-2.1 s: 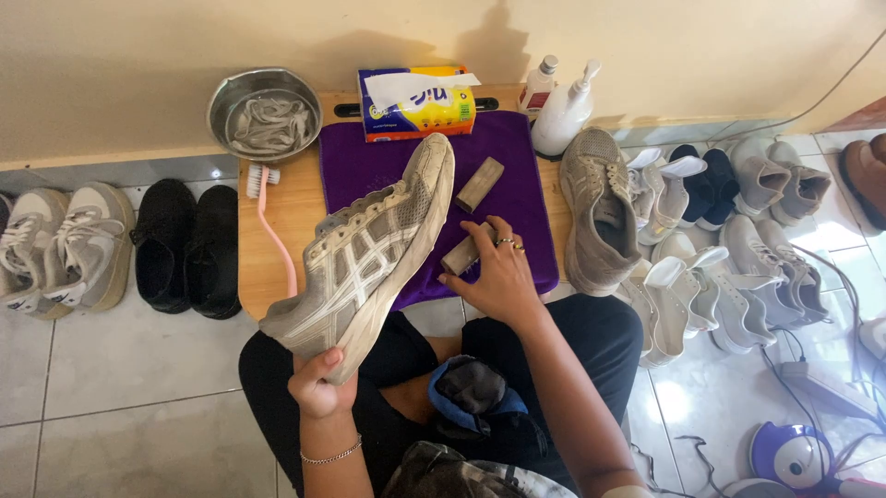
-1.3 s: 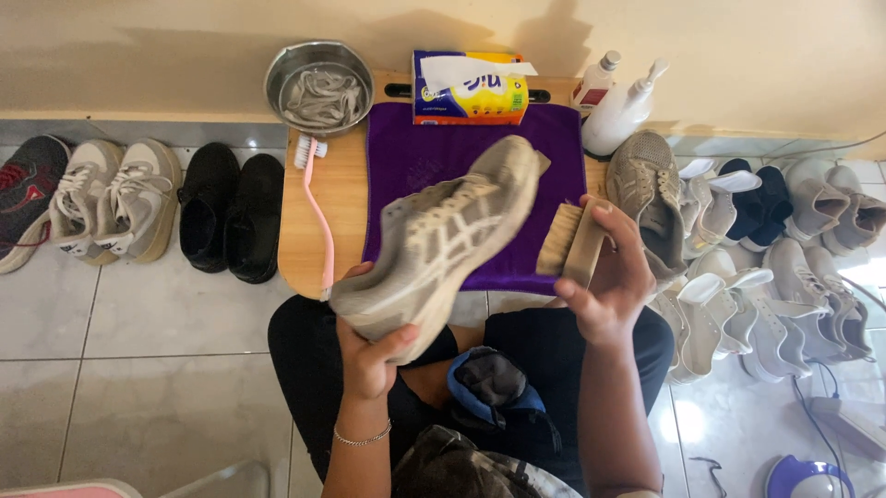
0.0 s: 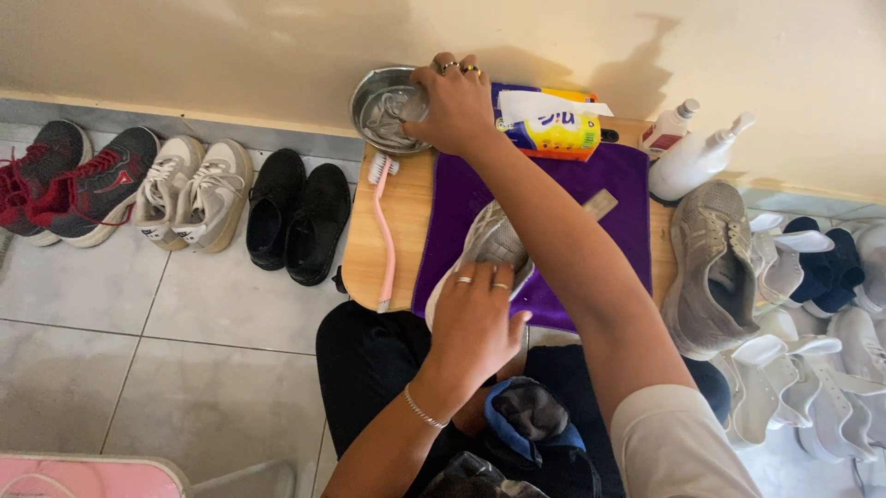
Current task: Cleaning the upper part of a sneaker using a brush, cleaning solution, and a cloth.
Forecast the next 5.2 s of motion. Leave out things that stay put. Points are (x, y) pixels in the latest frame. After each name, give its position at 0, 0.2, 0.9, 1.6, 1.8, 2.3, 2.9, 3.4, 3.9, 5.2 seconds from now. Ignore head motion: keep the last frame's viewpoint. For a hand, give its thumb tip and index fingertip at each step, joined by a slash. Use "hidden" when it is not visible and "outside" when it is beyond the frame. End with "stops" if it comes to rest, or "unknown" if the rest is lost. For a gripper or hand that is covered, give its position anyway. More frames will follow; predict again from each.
grey and white sneaker: (485, 256) (484, 243) (497, 241) (499, 252) (505, 253) (510, 242) (508, 243) (509, 236) (504, 237) (507, 243)
wooden shoe brush: hidden hidden (471, 122) (509, 144) (602, 194) (542, 265) (536, 277) (524, 272) (519, 270) (562, 229)
left hand: (527, 317)/(508, 275) (530, 301)/(509, 274) (522, 275)/(514, 270) (526, 283)/(519, 259) (514, 264)/(516, 257) (514, 284)/(526, 263) (504, 312)/(526, 253) (498, 314)/(526, 257) (489, 310)/(521, 248) (495, 311)/(524, 235)
right hand: (402, 127)/(415, 78) (398, 135)/(409, 92) (448, 146)/(465, 108) (484, 169)/(515, 127) (572, 217)/(627, 169) (513, 298)/(556, 257) (517, 314)/(543, 267) (504, 312)/(533, 262) (497, 316)/(522, 264) (536, 253)/(565, 214)

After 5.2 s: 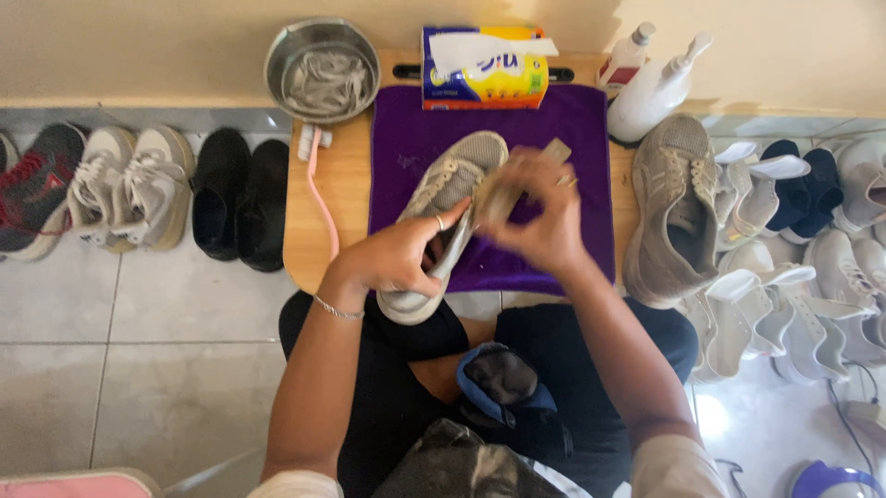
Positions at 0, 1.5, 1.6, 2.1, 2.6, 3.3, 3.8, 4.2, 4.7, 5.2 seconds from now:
grey and white sneaker: (446, 214) (443, 216) (440, 223) (441, 219) (436, 224) (436, 211) (426, 222) (425, 212) (423, 223) (431, 208)
wooden shoe brush: (498, 194) (446, 272) (477, 226) (441, 282) (493, 195) (436, 255) (477, 186) (436, 237) (484, 178) (439, 244)
left hand: (438, 289)/(465, 202) (420, 284)/(458, 202) (418, 281)/(454, 197) (416, 278)/(451, 201) (412, 275)/(448, 200) (405, 271)/(443, 212) (398, 268)/(432, 213) (400, 268)/(432, 221) (400, 269)/(433, 214) (408, 271)/(443, 216)
right hand: (474, 223)/(499, 177) (425, 317)/(448, 265) (455, 257)/(493, 215) (425, 328)/(441, 271) (464, 214)/(508, 180) (419, 305)/(435, 241) (452, 203)/(489, 165) (408, 279)/(430, 212) (461, 197)/(496, 160) (420, 291)/(437, 224)

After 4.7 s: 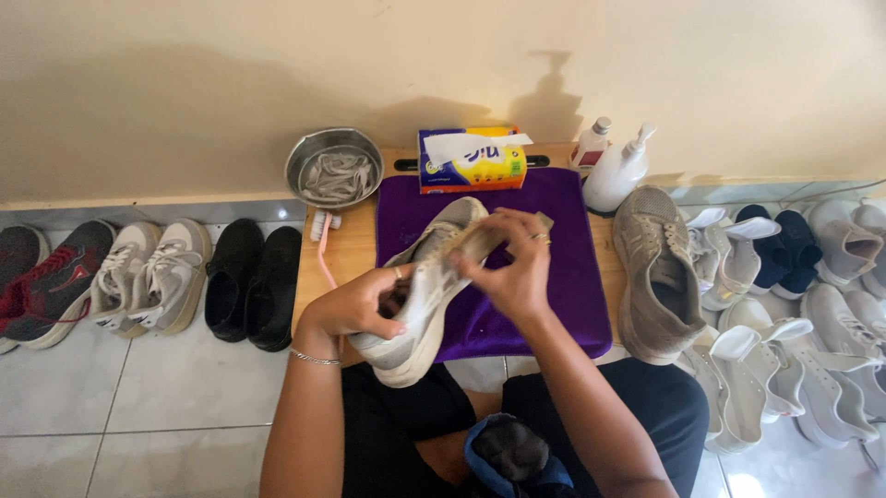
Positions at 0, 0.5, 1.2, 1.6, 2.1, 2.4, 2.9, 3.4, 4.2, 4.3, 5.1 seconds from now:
wooden shoe brush: (473, 243) (436, 304) (442, 290) (473, 244) (430, 324) (430, 323) (455, 280) (462, 277) (423, 345) (433, 325) (439, 268)
right hand: (455, 262)/(484, 228) (421, 349)/(434, 285) (431, 327)/(444, 273) (455, 264)/(481, 230) (420, 377)/(428, 311) (419, 369)/(436, 307) (438, 309)/(464, 266) (440, 307)/(468, 262) (414, 397)/(422, 333) (425, 367)/(432, 312) (421, 305)/(436, 254)

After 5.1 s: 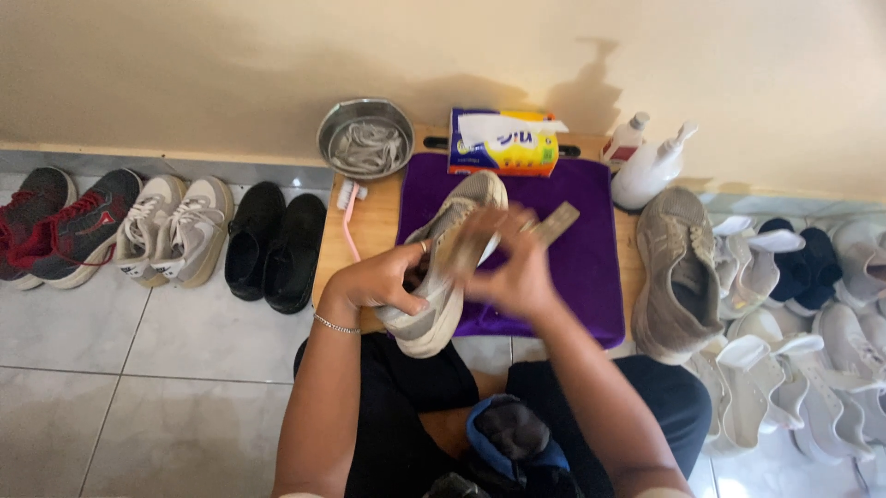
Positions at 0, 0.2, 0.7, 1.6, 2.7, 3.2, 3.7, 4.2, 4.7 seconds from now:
grey and white sneaker: (440, 263) (444, 269) (447, 267) (441, 264) (465, 260) stops
wooden shoe brush: (468, 245) (460, 250) (474, 226) (459, 263) (481, 309) (458, 346) (483, 306) (493, 294) (452, 341)
left hand: (426, 310)/(457, 257) (433, 312)/(455, 266) (433, 309)/(461, 267) (430, 309)/(459, 248) (452, 345)/(455, 306) (435, 343)/(462, 300) (440, 365)/(461, 296) (430, 360)/(465, 287) (422, 354)/(465, 289)
right hand: (447, 279)/(466, 230) (435, 267)/(451, 221) (453, 236)/(466, 206) (446, 295)/(464, 244) (454, 351)/(481, 299) (430, 387)/(452, 334) (464, 334)/(492, 292) (470, 321)/(502, 287) (437, 384)/(462, 330)

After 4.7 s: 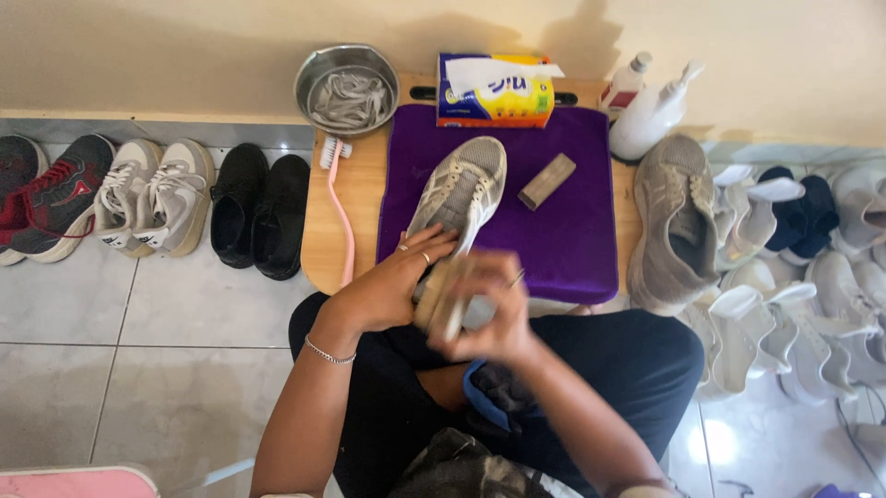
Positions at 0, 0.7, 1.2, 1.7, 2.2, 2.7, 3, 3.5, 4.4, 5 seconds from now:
wooden shoe brush: (442, 300) (480, 241) (453, 285) (479, 233) (480, 245) (552, 234) (548, 228) stops
blue and grey cloth: (498, 394) (498, 394) (498, 394) (498, 394) (498, 394) (498, 394) (487, 386) (498, 261) (380, 307) (443, 244)
left hand: (416, 316)/(458, 249) (425, 324)/(458, 247) (428, 314)/(457, 247) (425, 319)/(450, 249) (437, 316)/(453, 248) (436, 298)/(402, 277) (427, 294)/(395, 269) (440, 293)/(393, 267) (423, 284)/(395, 257) (437, 298)/(394, 264)
right hand: (431, 344)/(455, 290) (463, 265)/(491, 227) (451, 341)/(465, 281) (456, 268)/(482, 226) (465, 275)/(486, 235) (525, 256)/(550, 216) (485, 430)/(481, 356) (525, 261)/(529, 217) (383, 339)/(366, 316) (458, 259)/(455, 230)

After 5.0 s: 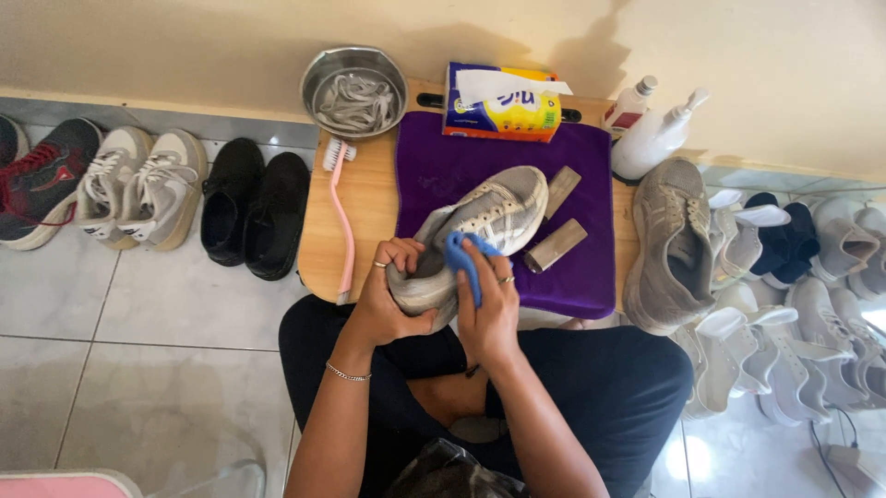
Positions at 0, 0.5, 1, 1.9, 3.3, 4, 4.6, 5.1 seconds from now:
grey and white sneaker: (468, 238) (453, 218) (514, 279) (533, 260) (554, 253) (527, 250) (498, 248) (492, 277)
blue and grey cloth: (468, 263) (474, 420) (509, 451) stops
left hand: (441, 310)/(400, 273) (392, 309)/(349, 260) (414, 340)/(389, 252) (484, 331)/(421, 233) (555, 338)/(534, 326) (480, 306)/(451, 220) (486, 322)/(466, 241) (470, 330)/(456, 264)
right hand: (466, 272)/(465, 243) (469, 419)/(449, 401) (630, 290)/(624, 217) (647, 290)/(625, 238) (584, 359)/(566, 275) (625, 350)/(592, 243) (533, 368)/(584, 273) (599, 359)/(598, 344)

